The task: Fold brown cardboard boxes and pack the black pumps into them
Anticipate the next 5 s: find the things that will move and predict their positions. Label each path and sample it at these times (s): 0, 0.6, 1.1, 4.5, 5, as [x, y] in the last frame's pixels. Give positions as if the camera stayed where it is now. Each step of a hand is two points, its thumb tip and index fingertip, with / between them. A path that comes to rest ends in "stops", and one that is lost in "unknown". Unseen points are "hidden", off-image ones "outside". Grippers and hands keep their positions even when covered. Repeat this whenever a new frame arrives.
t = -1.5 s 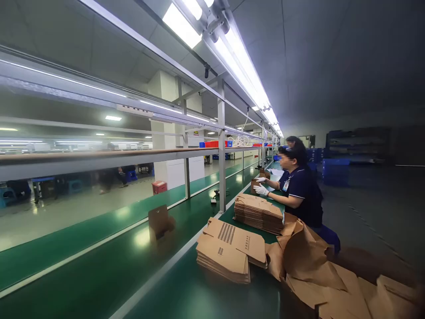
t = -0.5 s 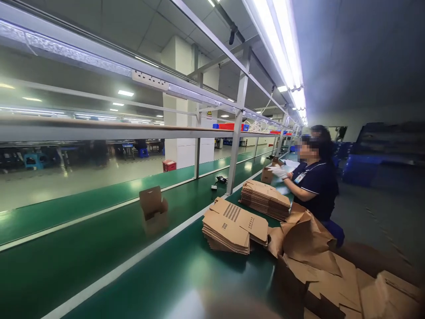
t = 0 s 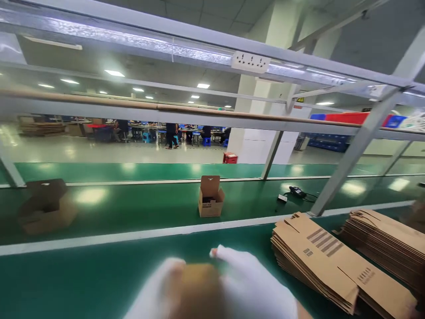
brown cardboard box: [196, 289] [192, 278] [194, 290] [162, 245] [162, 245]
black pump with cable: [296, 191] [296, 191] [296, 191] [229, 217] [156, 257]
left hand: [177, 270]/[179, 261] [180, 276]/[180, 249] [186, 264]/[190, 274] unknown
right hand: [222, 287]/[211, 269] [206, 288]/[202, 287] [204, 258]/[198, 262] [226, 221]/[231, 202] [212, 318]/[196, 283]

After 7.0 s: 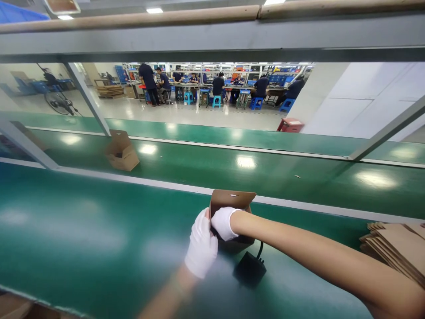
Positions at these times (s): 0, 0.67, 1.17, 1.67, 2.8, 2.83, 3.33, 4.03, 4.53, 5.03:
brown cardboard box: [232, 222] [233, 220] [228, 218] [230, 218] [229, 215] [229, 214] [228, 214] [230, 217] [230, 214] [221, 163]
black pump with cable: [219, 229] [237, 238] [236, 236] [238, 233] [235, 229] [235, 230] [231, 219] [226, 220] [220, 216] [225, 165]
left hand: [208, 234]/[208, 212] [241, 244]/[241, 218] [245, 240]/[243, 230] [247, 242]/[239, 228] [245, 239]/[233, 219] [244, 239]/[233, 218] [244, 238]/[235, 218] [226, 246]/[233, 232] [223, 233]/[231, 223] [231, 171]/[232, 165]
right hand: [224, 237]/[226, 236] [262, 274]/[255, 266] outside [300, 266]/[268, 255] unknown

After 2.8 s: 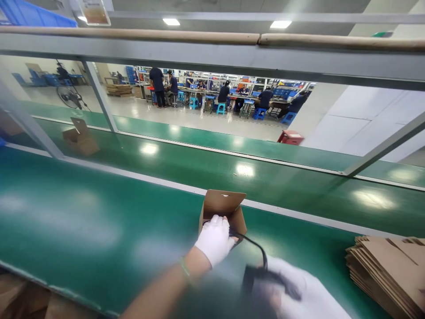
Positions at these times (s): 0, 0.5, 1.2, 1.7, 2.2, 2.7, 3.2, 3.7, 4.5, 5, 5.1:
brown cardboard box: [223, 215] [223, 215] [224, 218] [224, 216] [220, 167] [204, 166] stops
black pump with cable: [228, 230] [225, 220] [220, 220] [215, 216] [223, 169] [206, 165] stops
brown cardboard box: [395, 268] [395, 268] [395, 268] [395, 268] [395, 268] outside [341, 245] [267, 254] [241, 276] [245, 295] [245, 298]
left hand: [235, 238]/[226, 218] [235, 237]/[228, 218] [218, 242]/[225, 230] [216, 230]/[225, 222] [228, 175]/[230, 169] [235, 202]/[235, 193] [266, 202]/[256, 196] [234, 210]/[227, 219] [249, 315]/[244, 274] outside/[240, 288] outside/[242, 288]
right hand: [260, 270]/[248, 250] [239, 222]/[232, 212] [230, 228]/[223, 227] [225, 220]/[217, 217] [386, 230]/[383, 227] outside [347, 226]/[347, 226] [288, 262]/[284, 246] outside/[244, 305] unknown

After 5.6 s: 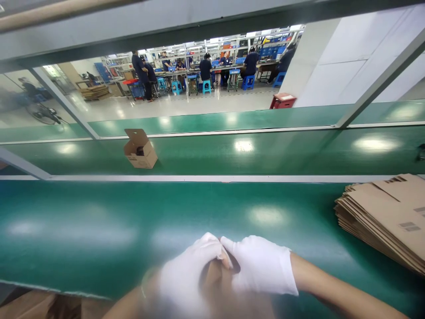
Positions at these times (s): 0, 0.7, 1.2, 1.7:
brown cardboard box: [220, 282] [217, 229] [224, 246] [222, 242]
left hand: [226, 287]/[227, 273] [191, 183]/[199, 186] [219, 220]/[224, 223] [222, 219]/[225, 226]
right hand: [232, 284]/[226, 257] [238, 265]/[226, 257] [243, 220]/[243, 230] [250, 225]/[245, 229]

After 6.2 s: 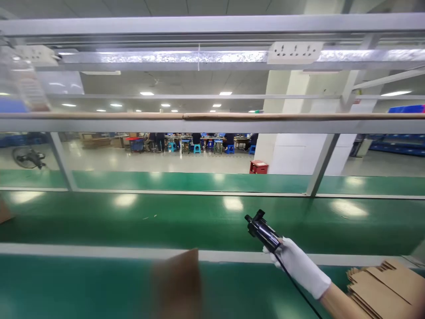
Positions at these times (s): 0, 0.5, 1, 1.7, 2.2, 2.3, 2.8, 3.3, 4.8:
brown cardboard box: [178, 285] [178, 285] [178, 285] [178, 285] [187, 307] [185, 304] [194, 307] [182, 316] outside
black pump with cable: [264, 232] outside outside outside [165, 299] [164, 301] outside outside outside

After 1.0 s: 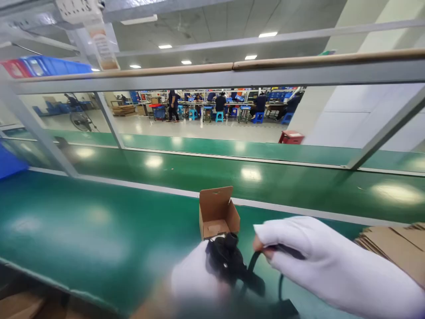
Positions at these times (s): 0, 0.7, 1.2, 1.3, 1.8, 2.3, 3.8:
brown cardboard box: [218, 215] [218, 215] [225, 221] [224, 219] [230, 222] [225, 221] [231, 227]
black pump with cable: [227, 259] [222, 235] [215, 211] [213, 212] [217, 226] [222, 230] [217, 227]
left hand: [237, 294]/[239, 262] [237, 252]/[226, 222] [203, 226]/[204, 206] [202, 226]/[204, 206] [209, 225]/[209, 209] [208, 231]/[202, 211] [220, 252]/[227, 243]
right hand: [263, 250]/[255, 258] [235, 253]/[216, 217] [219, 214]/[216, 211] [217, 216]/[218, 214] [219, 233]/[219, 233] [262, 225]/[263, 231] [232, 245]/[223, 233]

